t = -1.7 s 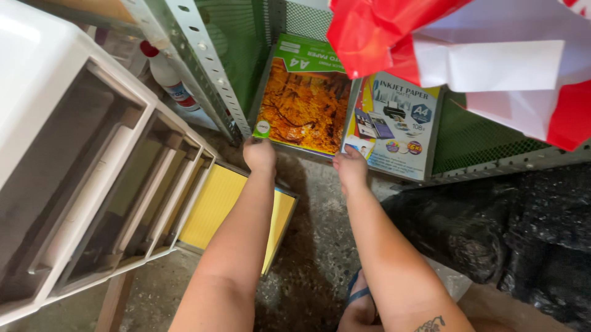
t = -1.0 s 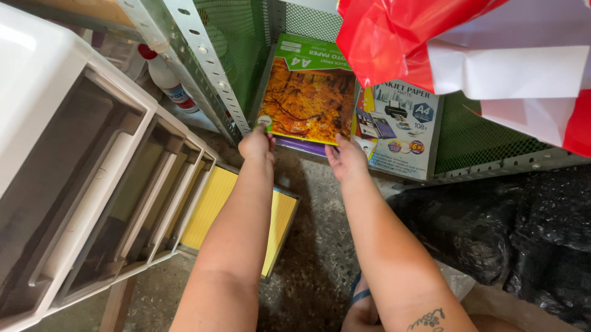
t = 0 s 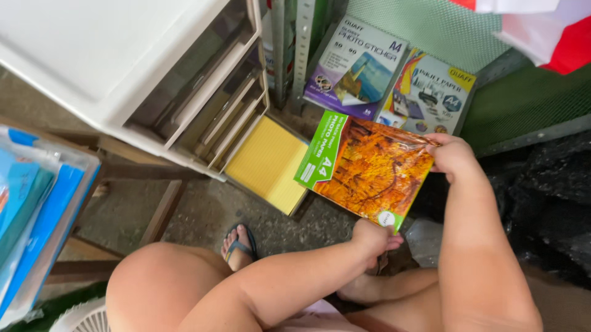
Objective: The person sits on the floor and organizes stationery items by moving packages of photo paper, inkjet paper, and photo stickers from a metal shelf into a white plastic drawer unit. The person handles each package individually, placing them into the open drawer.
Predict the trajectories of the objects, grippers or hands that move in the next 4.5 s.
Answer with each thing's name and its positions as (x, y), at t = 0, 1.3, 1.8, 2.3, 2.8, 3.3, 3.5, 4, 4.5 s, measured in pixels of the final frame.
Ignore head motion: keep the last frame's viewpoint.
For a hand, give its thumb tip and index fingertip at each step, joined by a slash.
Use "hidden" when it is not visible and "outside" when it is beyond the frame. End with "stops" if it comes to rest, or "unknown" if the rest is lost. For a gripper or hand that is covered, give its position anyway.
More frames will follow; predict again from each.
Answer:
green and orange photo paper pack: (367, 169) (274, 164) stops
white and yellow inkjet paper pack: (428, 97) (428, 97) (428, 97) (428, 97) (428, 97) (428, 97) (437, 106) (452, 92) (455, 105)
left hand: (394, 225)/(390, 231) (292, 206)/(280, 215) (294, 212)/(279, 217) (293, 206)/(286, 199) (383, 134)/(379, 136) (401, 121)/(389, 135) (407, 119)/(389, 125) (408, 117)/(402, 113) (402, 146)/(397, 143)
right hand: (422, 149)/(418, 139) (310, 163)/(328, 158) (313, 170)/(311, 164) (327, 169)/(327, 166) (416, 145)/(418, 149) (433, 144)/(429, 154) (435, 140)/(430, 144) (446, 138)/(462, 141) (467, 151)/(483, 145)

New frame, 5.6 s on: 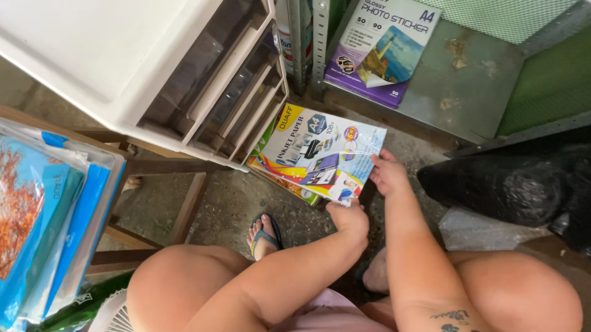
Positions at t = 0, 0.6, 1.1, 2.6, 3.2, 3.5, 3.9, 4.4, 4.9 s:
white and yellow inkjet paper pack: (317, 153) (299, 148) (299, 144) (267, 129) hidden hidden hidden hidden hidden
translucent drawer with yellow paper: (297, 175) (297, 175) (303, 154) (272, 140) (268, 139) (264, 149) hidden hidden hidden
translucent drawer with pink paper: (257, 125) (257, 125) (257, 125) (257, 125) (262, 130) (257, 139) (281, 140) (296, 149) (296, 152)
left hand: (355, 196)/(341, 199) (320, 197)/(298, 200) (318, 187)/(317, 181) (283, 160)/(281, 161) (283, 160)/(264, 150) (287, 161)/(271, 152) (340, 193)/(331, 181) (366, 222)/(356, 210) (368, 216)/(362, 207)
right hand: (368, 153)/(374, 145) (337, 163)/(349, 158) (336, 172)/(343, 164) (274, 133)/(277, 130) (270, 123)/(269, 121) (266, 131)/(264, 126) (305, 155)/(301, 148) (335, 175)/(330, 169) (336, 172)/(332, 170)

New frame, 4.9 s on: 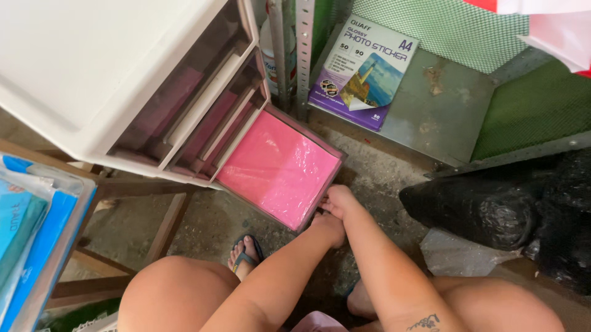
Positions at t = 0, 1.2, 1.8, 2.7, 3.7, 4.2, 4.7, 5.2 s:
purple glossy photo sticker pack: (363, 72) (368, 70) (378, 74) (411, 149) (277, 166) (274, 166) (277, 164) (269, 162)
left hand: (349, 234)/(344, 224) (334, 94)/(324, 85) (344, 94)/(336, 101) (413, 212)/(411, 212) (291, 214)/(283, 219) (299, 214)/(290, 215) (313, 209)/(315, 197) (329, 129)/(326, 126)
right hand: (319, 189)/(315, 187) (372, 122)/(385, 122) (410, 114)/(412, 118) (496, 151)/(489, 138) (328, 153)/(335, 142) (336, 159)/(333, 155) (331, 167)/(332, 165) (376, 135)/(381, 135)

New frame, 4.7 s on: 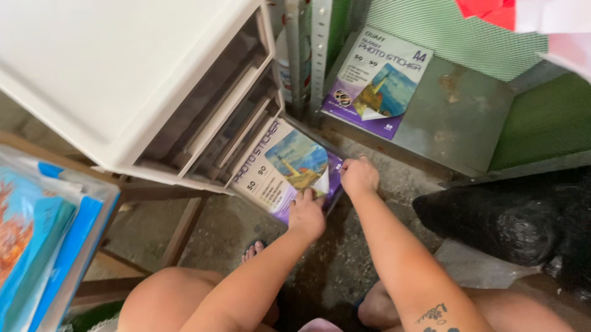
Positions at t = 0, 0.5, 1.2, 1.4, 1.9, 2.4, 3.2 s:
purple glossy photo sticker pack: (378, 82) (378, 82) (380, 84) (382, 85) (392, 88) (421, 102) (326, 183)
left hand: (323, 217)/(325, 205) (340, 138)/(337, 135) (342, 118)/(328, 115) (343, 120)/(330, 118) (363, 118)/(355, 128) (404, 147)/(404, 150) (356, 262)/(352, 261)
right hand: (342, 176)/(343, 174) (388, 145)/(393, 145) (393, 141)/(401, 142) (395, 143)/(402, 143) (421, 127)/(433, 133) (482, 137)/(498, 129) (383, 189)/(391, 174)

